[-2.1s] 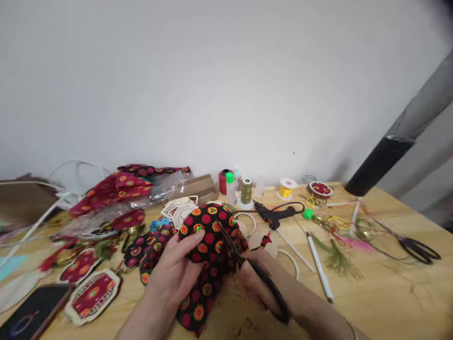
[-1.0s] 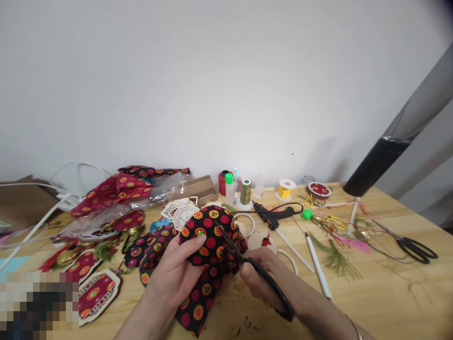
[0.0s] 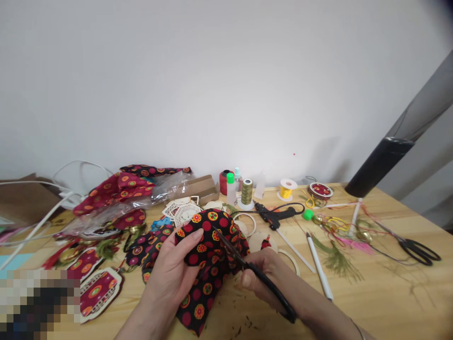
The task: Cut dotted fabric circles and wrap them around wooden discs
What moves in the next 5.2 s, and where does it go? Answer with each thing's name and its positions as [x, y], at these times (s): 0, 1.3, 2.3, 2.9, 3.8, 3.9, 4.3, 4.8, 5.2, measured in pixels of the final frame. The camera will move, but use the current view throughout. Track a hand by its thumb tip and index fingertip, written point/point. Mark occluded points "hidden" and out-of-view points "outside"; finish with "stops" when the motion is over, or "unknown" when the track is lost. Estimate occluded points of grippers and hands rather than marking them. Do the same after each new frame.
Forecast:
large black dotted fabric: [209, 259] [202, 264] [201, 264] stops
left hand: [206, 229]/[204, 214] [201, 238]/[203, 226] [200, 237]/[202, 226] [203, 232]/[204, 226] [203, 234]/[203, 227] [204, 235]/[204, 228] [205, 235]/[207, 227] [204, 234]/[206, 222] [200, 235]/[205, 225]

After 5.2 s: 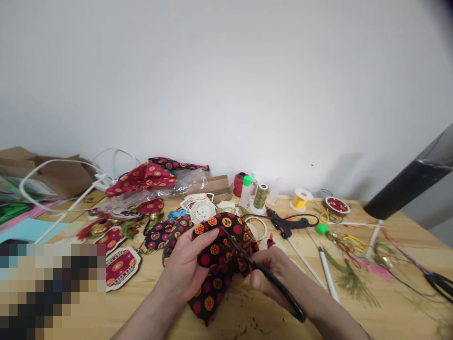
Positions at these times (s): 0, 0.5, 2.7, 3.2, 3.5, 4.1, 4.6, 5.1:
left hand: [220, 229]/[224, 220] [219, 228]/[222, 220] [224, 236]/[222, 234] [224, 235]/[223, 232] [223, 235]/[221, 233] [224, 233]/[224, 223] stops

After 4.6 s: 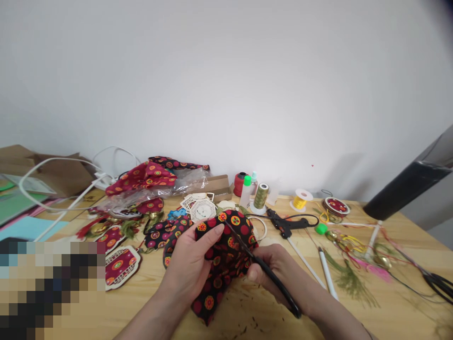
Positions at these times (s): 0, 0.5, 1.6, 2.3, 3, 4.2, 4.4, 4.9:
large black-handled scissors: [260, 263] [260, 265] [263, 266] [265, 265] [267, 267] [268, 270] [268, 269] [266, 266]
large black dotted fabric: [219, 259] [218, 258] [217, 260] [217, 261] [218, 263] [218, 270] [218, 269] [218, 266]
left hand: [225, 225]/[224, 220] [225, 224]/[224, 220] [226, 232]/[225, 228] [228, 237]/[227, 236] [229, 238]/[227, 235] [234, 248]/[235, 240] stops
right hand: [246, 272]/[264, 281] [249, 272]/[266, 285] [252, 281]/[271, 283] [247, 291]/[271, 289] [252, 300]/[278, 286] [257, 293]/[279, 293] [256, 293]/[278, 292] [253, 287]/[275, 292]

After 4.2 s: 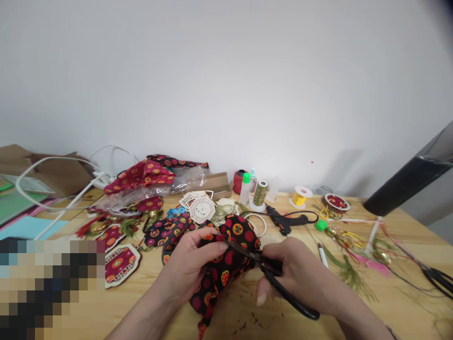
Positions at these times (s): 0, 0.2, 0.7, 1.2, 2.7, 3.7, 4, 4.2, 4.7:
large black-handled scissors: [267, 266] [267, 265] [265, 263] [264, 261] [264, 265] [263, 263] [269, 258] [269, 255] [268, 262]
left hand: [233, 245]/[233, 237] [232, 245]/[233, 237] [232, 242]/[235, 234] [226, 234]/[227, 234] [230, 242]/[232, 239] [231, 241]/[232, 238] [231, 239]/[233, 241] [228, 233]/[229, 224] [224, 231]/[228, 224]
right hand: [255, 290]/[277, 289] [254, 290]/[277, 288] [252, 284]/[273, 288] [252, 279]/[270, 284] [250, 289]/[271, 281] [253, 281]/[269, 287] [249, 267]/[264, 272] [248, 266]/[267, 269] [248, 284]/[267, 279]

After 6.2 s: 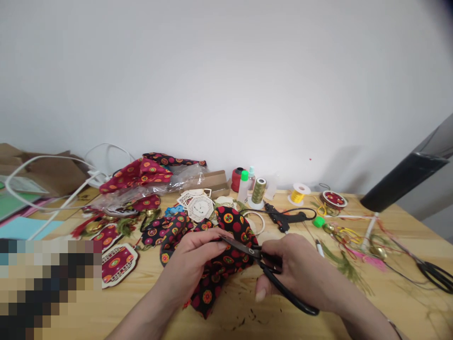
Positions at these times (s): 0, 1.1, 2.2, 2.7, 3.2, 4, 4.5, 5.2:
large black-handled scissors: [265, 262] [271, 245] [322, 244] [336, 261] [313, 277] [306, 239] [305, 240] [304, 251]
large black dotted fabric: [213, 264] [217, 257] [208, 248] [205, 238] [190, 238] stops
small round piece of dotted fabric: hidden hidden [282, 264] [296, 283] [268, 302] [272, 250] [278, 248] [289, 276]
left hand: [227, 243]/[235, 241] [231, 230]/[238, 230] [235, 249]/[230, 219] [190, 208]/[191, 188] [263, 292]/[257, 241] [255, 228]/[265, 238] [272, 229]/[273, 233] [289, 250]/[291, 269]
right hand: [255, 284]/[276, 283] [250, 260]/[269, 261] [281, 254]/[300, 261] [295, 266]/[313, 272] [278, 297]/[294, 295] [284, 250]/[294, 251] [285, 250]/[295, 253] [292, 264]/[299, 259]

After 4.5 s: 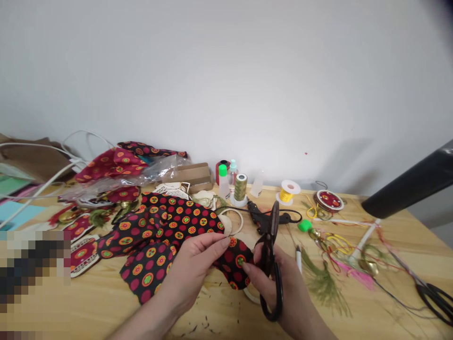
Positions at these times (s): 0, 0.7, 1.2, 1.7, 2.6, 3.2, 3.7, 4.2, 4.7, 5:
large black-handled scissors: [270, 255] [263, 269] [253, 266] [246, 256] [250, 263] [237, 276] [237, 278] [237, 278] [244, 275] [241, 281]
small round piece of dotted fabric: [235, 262] [237, 298] [219, 292] [205, 271] [204, 265] [203, 274] [202, 275] [201, 276] [201, 274] [204, 291]
left hand: [231, 239]/[235, 243] [243, 268]/[245, 288] [201, 231]/[222, 251] [206, 258]/[211, 250] [204, 251]/[207, 244] [210, 256]/[215, 250] [210, 258]/[216, 251] [210, 257]/[216, 249] [210, 257]/[215, 254] [214, 270]/[224, 269]
right hand: [242, 265]/[256, 268] [247, 282]/[254, 279] [216, 279]/[235, 277] [215, 264]/[230, 263] [219, 281]/[245, 268] [215, 303]/[241, 290] [215, 302]/[242, 289] [214, 301]/[243, 294] [228, 287]/[251, 298] [223, 314]/[250, 297]

